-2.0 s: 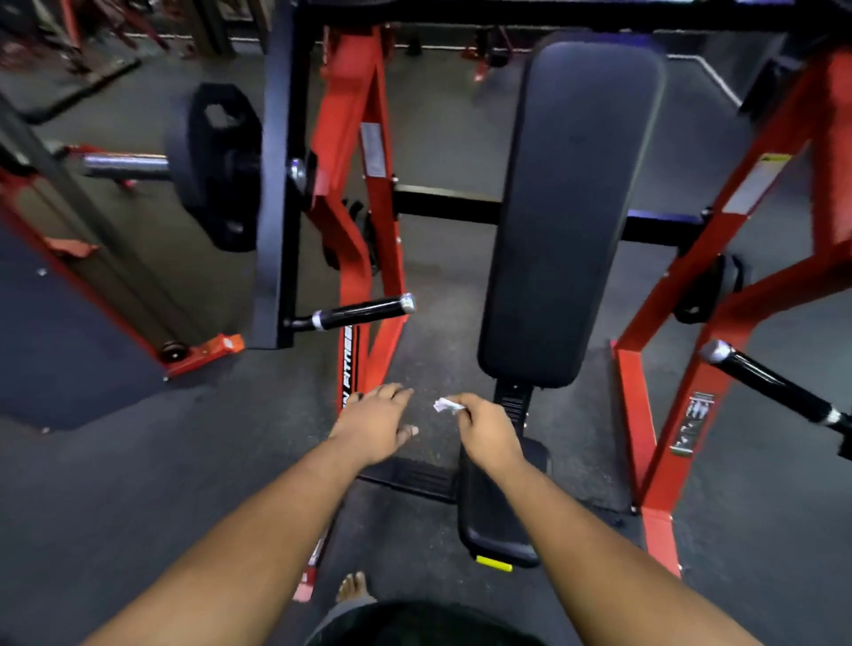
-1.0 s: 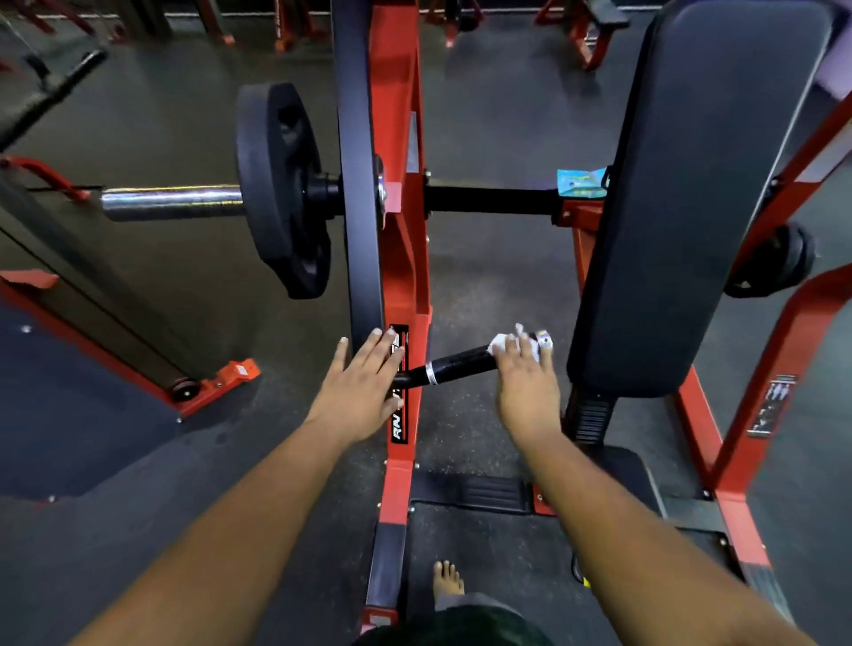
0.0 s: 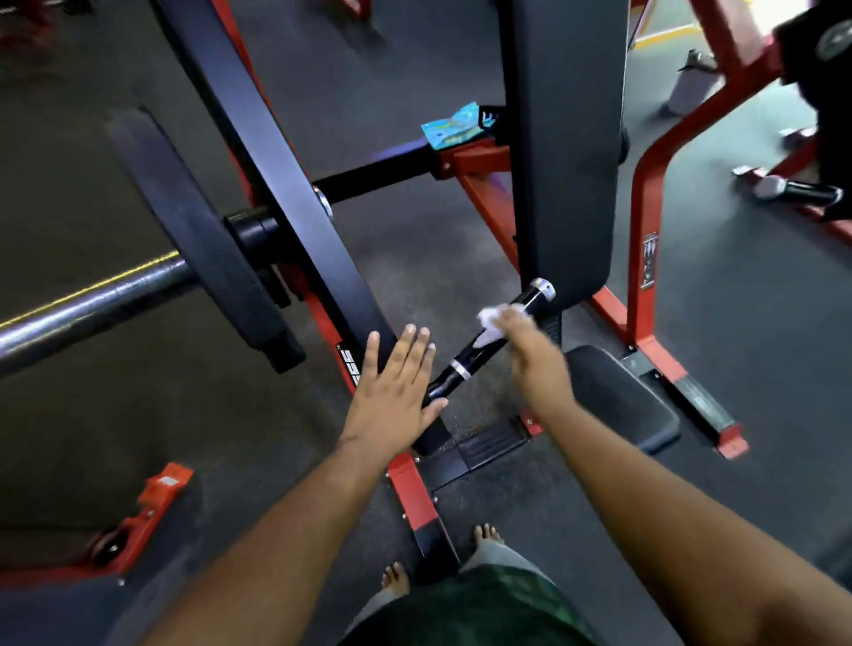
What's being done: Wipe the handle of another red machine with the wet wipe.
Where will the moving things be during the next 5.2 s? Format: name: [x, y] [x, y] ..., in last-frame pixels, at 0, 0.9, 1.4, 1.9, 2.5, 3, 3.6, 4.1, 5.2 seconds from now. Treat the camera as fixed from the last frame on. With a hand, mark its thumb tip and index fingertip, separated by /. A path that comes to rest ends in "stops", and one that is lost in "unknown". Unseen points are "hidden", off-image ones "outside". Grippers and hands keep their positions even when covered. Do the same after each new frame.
white wet wipe: [495, 321] [492, 318] [518, 300] [530, 288] [524, 293] [543, 278] [554, 312] [522, 346] [512, 326]
right hand: [511, 343]/[491, 321] [491, 354]/[467, 341] [526, 334]/[497, 312] [532, 323]/[506, 307] [536, 333]/[503, 303] [551, 316]/[523, 289] [557, 318]/[559, 302] [523, 354]/[520, 336] [499, 368]/[480, 339]

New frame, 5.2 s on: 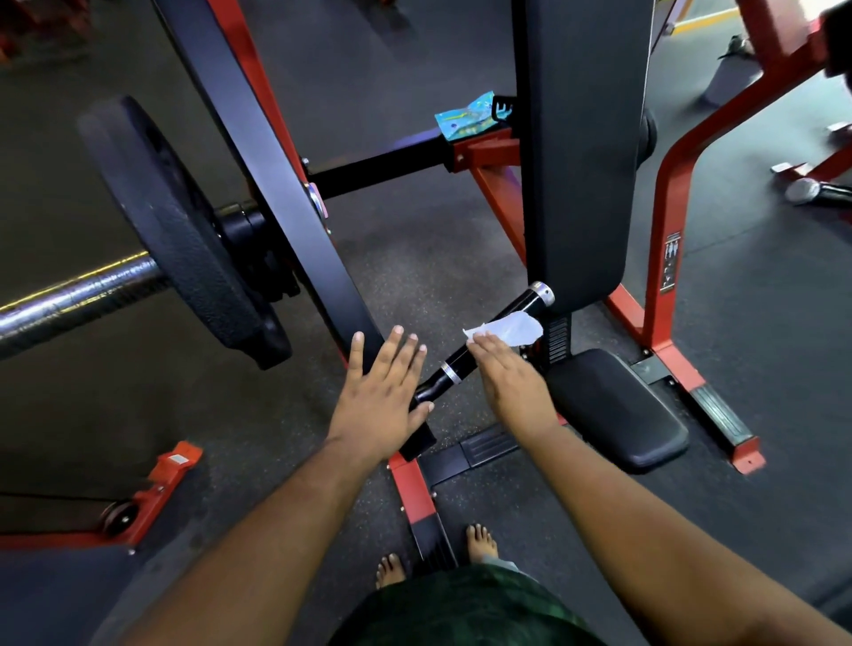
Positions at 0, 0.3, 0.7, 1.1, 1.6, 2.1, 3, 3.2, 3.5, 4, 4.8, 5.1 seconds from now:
white wet wipe: [507, 330] [508, 324] [504, 300] [447, 373] [469, 344] [529, 327] [456, 392] [541, 302] [487, 324] [494, 322] [506, 318] [496, 327]
right hand: [492, 373]/[473, 343] [505, 355]/[495, 323] [534, 301]/[512, 292] [462, 369]/[428, 349] [478, 385]/[449, 364] [524, 323]/[524, 305] [468, 408]/[469, 376] [549, 337]/[541, 297] [481, 356]/[453, 340] [483, 331]/[474, 332] [535, 351]/[508, 316] [503, 371]/[474, 338]

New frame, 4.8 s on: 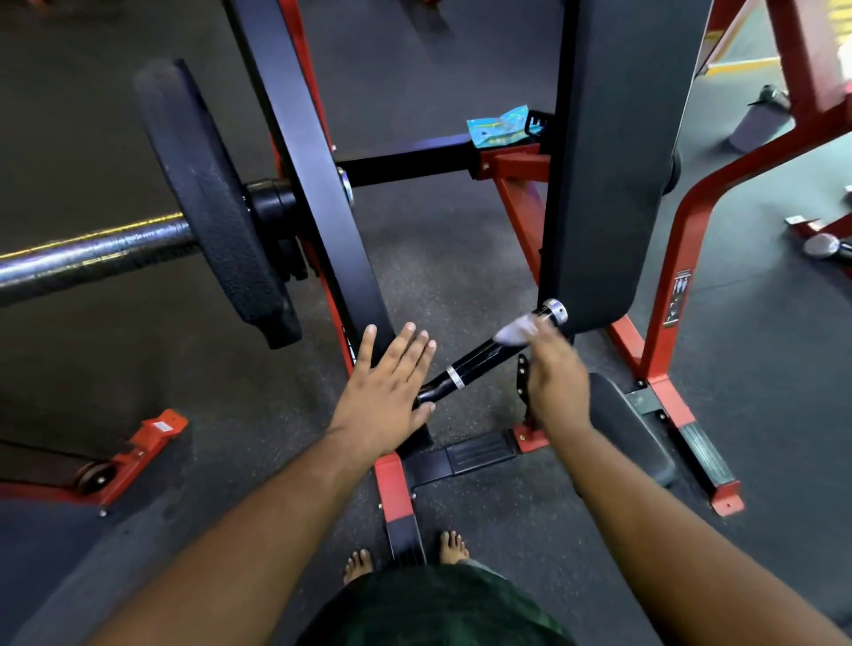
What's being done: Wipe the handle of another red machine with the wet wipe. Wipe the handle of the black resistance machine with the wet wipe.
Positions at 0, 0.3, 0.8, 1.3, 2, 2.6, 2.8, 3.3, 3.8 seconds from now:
white wet wipe: [518, 330] [506, 338] [525, 325] [548, 342] [414, 480] [116, 594] outside outside outside
left hand: [432, 401]/[428, 338] [433, 400]/[427, 338] [430, 399]/[422, 340] [425, 435]/[414, 372] [349, 521]/[335, 460] outside/[15, 616] outside outside outside
right hand: [542, 367]/[520, 328] [507, 383]/[483, 346] [528, 371]/[505, 334] [548, 351]/[555, 329] [419, 490]/[414, 486] [132, 598]/[123, 587] [17, 572]/outside outside outside

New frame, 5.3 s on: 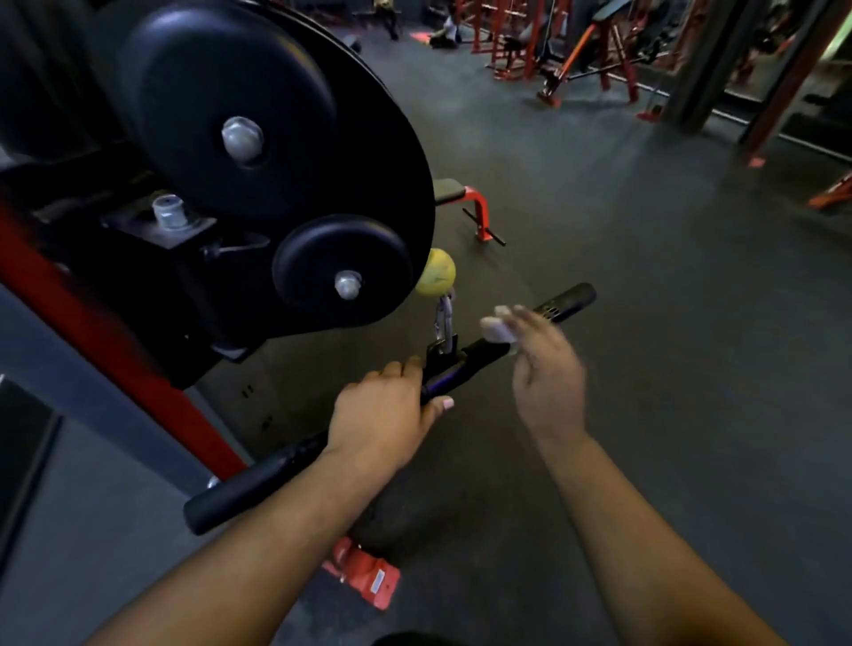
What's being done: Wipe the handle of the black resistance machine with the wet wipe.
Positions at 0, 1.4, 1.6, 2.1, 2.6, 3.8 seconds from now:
white wet wipe: [499, 329] [496, 345] [523, 330] [520, 332] [547, 314] [537, 314]
black straight cable handle bar: [443, 374] [443, 388] [446, 390] stops
left hand: [451, 395]/[416, 356] [464, 397]/[411, 393] [465, 403]/[410, 397] [470, 406]/[417, 397] stops
right hand: [534, 349]/[511, 311] [531, 351]/[497, 327] [542, 332]/[519, 310] [537, 331]/[516, 308] [561, 318]/[545, 290] [559, 313]/[535, 293]

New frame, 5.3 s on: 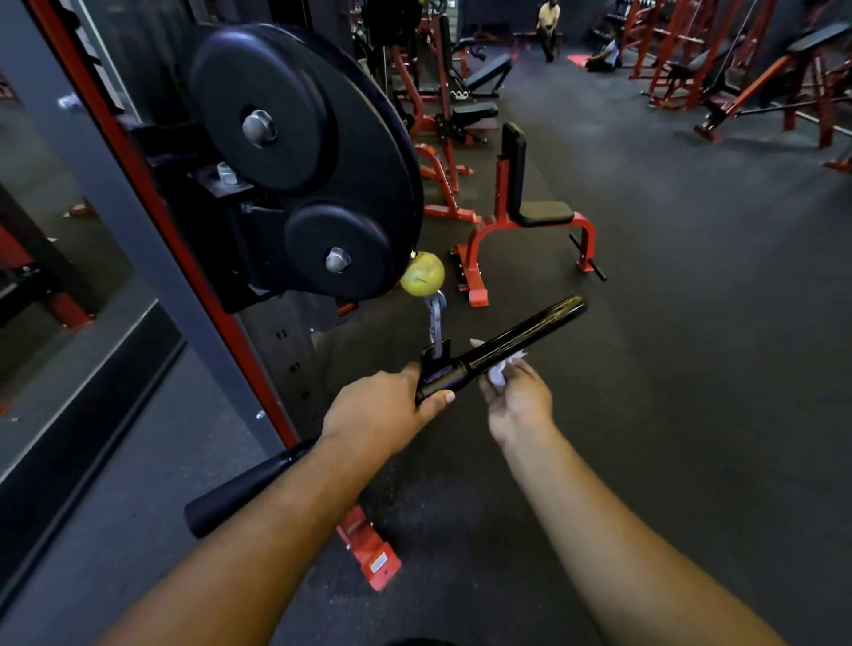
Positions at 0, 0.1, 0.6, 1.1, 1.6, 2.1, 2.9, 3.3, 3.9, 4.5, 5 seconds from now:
white wet wipe: [502, 366] [534, 348] [506, 371] [484, 350] [478, 349] [464, 355] [560, 307] [460, 354] [480, 366] [522, 328] [555, 305]
right hand: [499, 369]/[506, 356] [532, 349]/[542, 335] [508, 372]/[510, 361] [504, 379]/[472, 351] [517, 355]/[482, 343] [495, 383]/[463, 353] [587, 340]/[580, 297] [495, 388]/[469, 357] [512, 381]/[492, 353] [521, 363]/[502, 328] [574, 325]/[548, 309]

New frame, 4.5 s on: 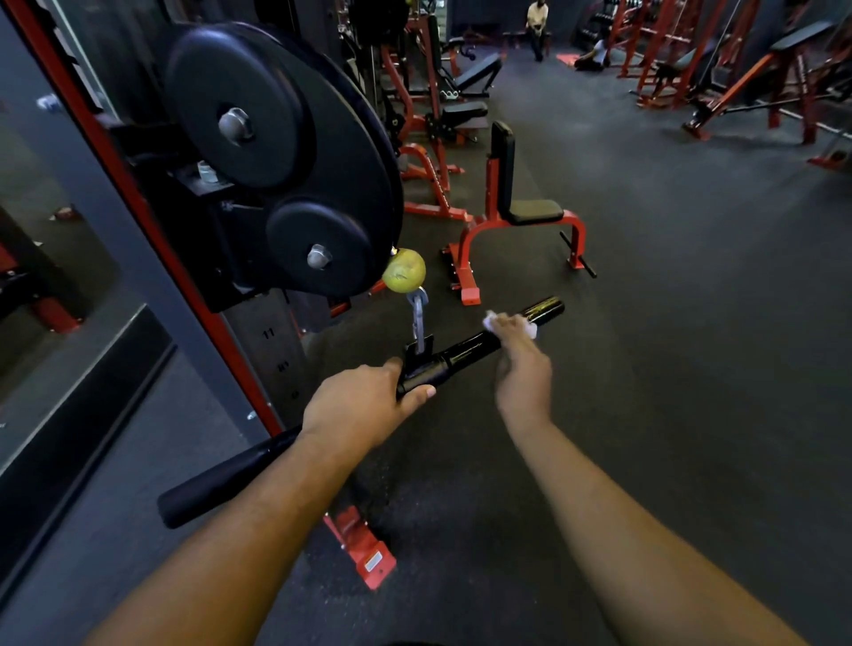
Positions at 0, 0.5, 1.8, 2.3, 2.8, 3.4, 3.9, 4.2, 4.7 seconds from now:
white wet wipe: [507, 324] [540, 300] [564, 300] [470, 384] [521, 332] [528, 277] [445, 358] [395, 416] [371, 442]
black straight cable handle bar: [423, 373] [428, 373] [431, 373] [427, 374] [430, 370] [429, 363] [420, 375] [422, 390] [416, 417]
left hand: [430, 385]/[395, 368] [436, 385]/[400, 371] [440, 386]/[403, 376] [435, 385]/[399, 371] [441, 385]/[402, 378] [443, 384]/[393, 359] [338, 462]/[283, 436] [284, 533]/[249, 481] [281, 587]/[258, 550]
right hand: [506, 358]/[487, 323] [558, 319]/[533, 304] [581, 311]/[565, 284] [498, 390]/[482, 361] [508, 342]/[520, 318] [543, 308]/[523, 276] [458, 384]/[445, 351] [406, 451]/[397, 415] [412, 450]/[383, 415]

